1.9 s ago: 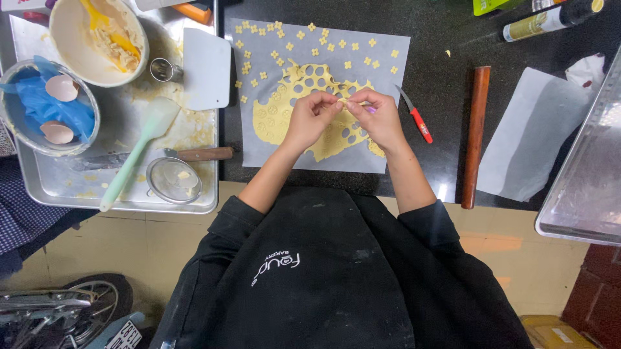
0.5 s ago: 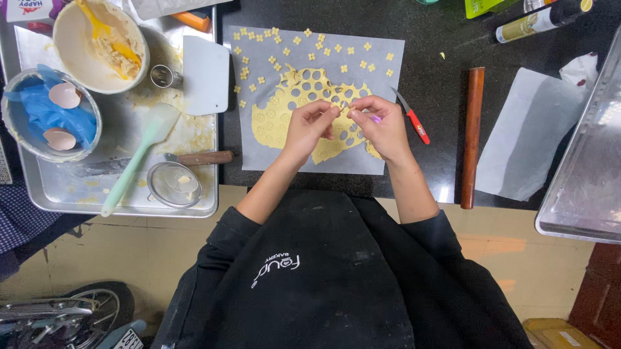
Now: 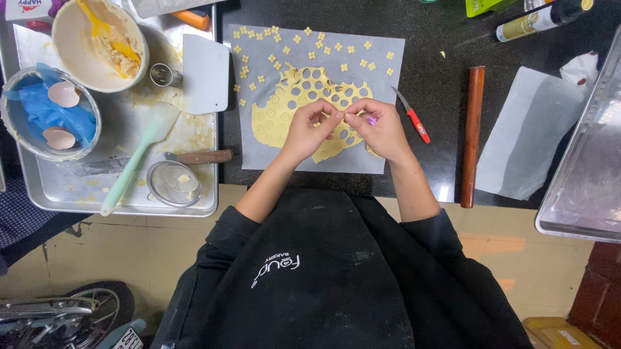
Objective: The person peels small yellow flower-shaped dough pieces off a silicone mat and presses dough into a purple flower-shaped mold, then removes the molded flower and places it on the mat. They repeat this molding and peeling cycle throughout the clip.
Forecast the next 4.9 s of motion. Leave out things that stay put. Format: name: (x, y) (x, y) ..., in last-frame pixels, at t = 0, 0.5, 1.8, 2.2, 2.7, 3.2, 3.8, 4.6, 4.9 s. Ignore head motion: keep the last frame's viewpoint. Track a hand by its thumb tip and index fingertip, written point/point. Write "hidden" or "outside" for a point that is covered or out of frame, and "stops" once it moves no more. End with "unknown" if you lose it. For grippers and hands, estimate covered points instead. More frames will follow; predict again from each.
purple flower mold: (370, 120) (374, 120) hidden hidden hidden hidden (383, 142) hidden hidden
left hand: (340, 115)/(339, 119) (340, 113)/(341, 115) (265, 68)/(263, 68) (267, 59)/(266, 53) (275, 57)/(274, 54) (307, 72)/(308, 72) (334, 113)/(339, 111) (312, 20)/(312, 17) (304, 41)/(308, 38)
right hand: (347, 117)/(348, 116) (351, 115)/(351, 115) (379, 145)/(381, 145) (381, 143)/(384, 143) (382, 134)/(385, 134) (379, 130)/(381, 125) (367, 136)/(369, 133) (371, 113)/(375, 112) (329, 35)/(320, 28)

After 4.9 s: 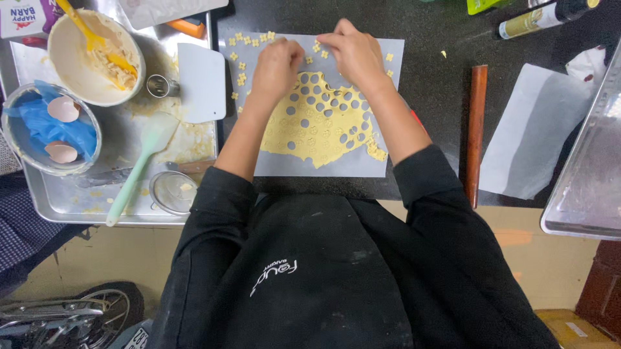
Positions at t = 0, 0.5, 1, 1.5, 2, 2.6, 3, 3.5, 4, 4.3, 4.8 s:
purple flower mold: hidden hidden hidden hidden (336, 89) (385, 118) (408, 134) hidden hidden hidden hidden
small yellow dough flower: hidden hidden hidden (304, 52) (313, 91) (366, 112) (389, 125) (389, 112) (391, 74) (391, 73) (366, 65)
left hand: (300, 53)/(304, 50) (312, 57)/(313, 50) (308, 51)/(306, 45) (299, 95)/(298, 90) (310, 95)/(314, 87) (268, 43)/(269, 40) (279, 46)/(275, 44) (280, 44)/(281, 40) (283, 42)/(285, 38) (282, 44)/(283, 43) (377, 150)/(383, 146)
right hand: (326, 46)/(316, 39) (321, 37)/(325, 31) (311, 48)/(310, 32) (301, 57)/(301, 46) (312, 96)/(311, 87) (364, 119)/(364, 111) (389, 128)/(390, 123) (390, 115)/(393, 110) (390, 77)/(393, 72) (389, 78)/(393, 69) (367, 75)/(366, 58)

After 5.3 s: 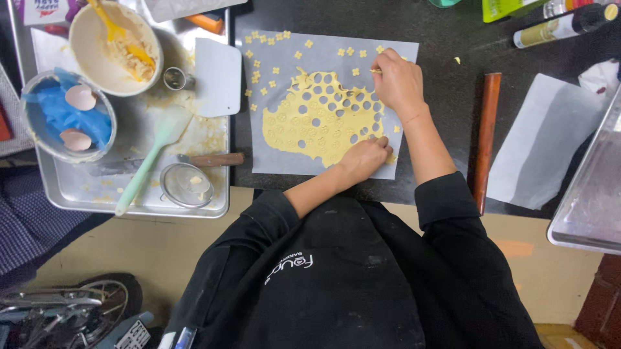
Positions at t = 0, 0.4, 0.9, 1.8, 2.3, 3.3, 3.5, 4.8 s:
left hand: (382, 156)/(386, 152) (326, 144)/(325, 138) (250, 77)/(243, 78) (253, 79)/(250, 74) (283, 98)/(285, 89) (249, 133)/(247, 130) (266, 134)/(264, 124) (268, 116)/(267, 109)
right hand: (374, 77)/(377, 70) (369, 78)/(370, 74) (382, 150)/(384, 143) (384, 140)/(391, 133) (367, 142)/(370, 135) (380, 146)/(383, 144) (332, 131)/(335, 128) (281, 105)/(285, 101)

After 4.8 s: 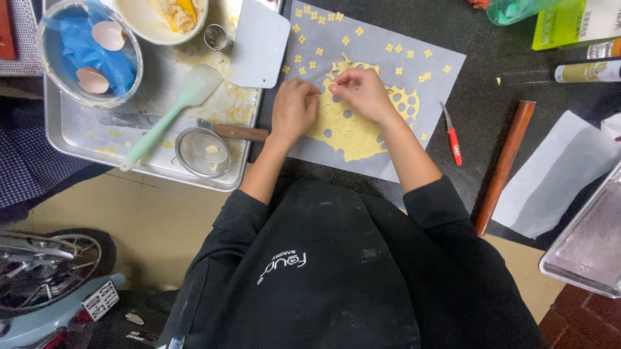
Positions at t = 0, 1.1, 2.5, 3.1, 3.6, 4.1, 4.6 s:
small yellow dough flower: (330, 84) (432, 147) (436, 157) (436, 154) hidden hidden hidden
left hand: (316, 98)/(316, 90) (429, 148)/(425, 148) (431, 162)/(429, 159) (429, 156)/(427, 152) (364, 50)/(365, 49) (339, 74)/(341, 71) (337, 95)/(334, 83)
right hand: (331, 88)/(334, 86) (446, 153)/(444, 154) (445, 159)/(443, 158) (452, 155)/(446, 157) (432, 165)/(433, 164) (436, 151)/(435, 146) (350, 91)/(350, 82)

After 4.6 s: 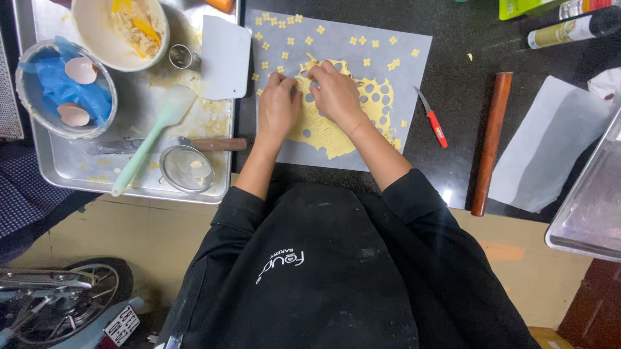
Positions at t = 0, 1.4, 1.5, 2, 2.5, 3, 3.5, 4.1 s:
purple flower mold: hidden hidden hidden (363, 117) (393, 138) (381, 128) (372, 133) (409, 193)
round yellow dough piece: hidden (300, 86) (298, 85) (333, 108) (363, 128) (349, 122) (355, 123) (407, 196)
left hand: (299, 93)/(295, 82) (299, 85)/(298, 79) (297, 84)/(296, 80) (329, 117)/(328, 102) (360, 132)/(359, 117) (347, 126)/(348, 118) (349, 128)/(353, 118) (394, 198)/(409, 193)
right hand: (312, 87)/(311, 79) (319, 107)/(310, 87) (318, 105)/(310, 86) (341, 109)/(338, 109) (372, 129)/(372, 133) (388, 127)/(382, 108) (380, 137)/(382, 127) (401, 192)/(414, 184)

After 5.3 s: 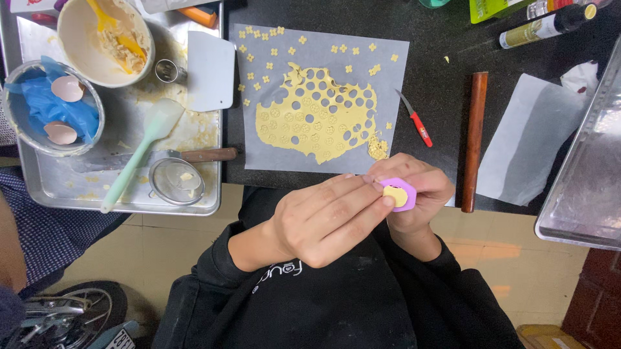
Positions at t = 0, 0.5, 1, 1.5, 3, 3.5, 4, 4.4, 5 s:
purple flower mold: (398, 194) (396, 193) (395, 191) (394, 191) (392, 202) (390, 175) (383, 179) (389, 197) (402, 205)
round yellow dough piece: (395, 196) (392, 194) (392, 192) (390, 191) (380, 216) (351, 165) (370, 165) (384, 194) (399, 208)
left hand: (375, 207)/(388, 192) (378, 202)/(382, 189) (386, 210)/(391, 194) (391, 211)/(387, 193) (389, 223)/(380, 199) (346, 169)/(358, 150) (360, 179)/(363, 159) (386, 216)/(387, 197) (392, 221)/(394, 204)
right hand: (383, 196)/(397, 183) (377, 205)/(396, 180) (381, 218)/(400, 182) (380, 204)/(396, 179) (373, 225)/(390, 193) (393, 176)/(395, 166) (376, 186)/(394, 170) (374, 194)/(395, 184) (386, 209)/(407, 191)

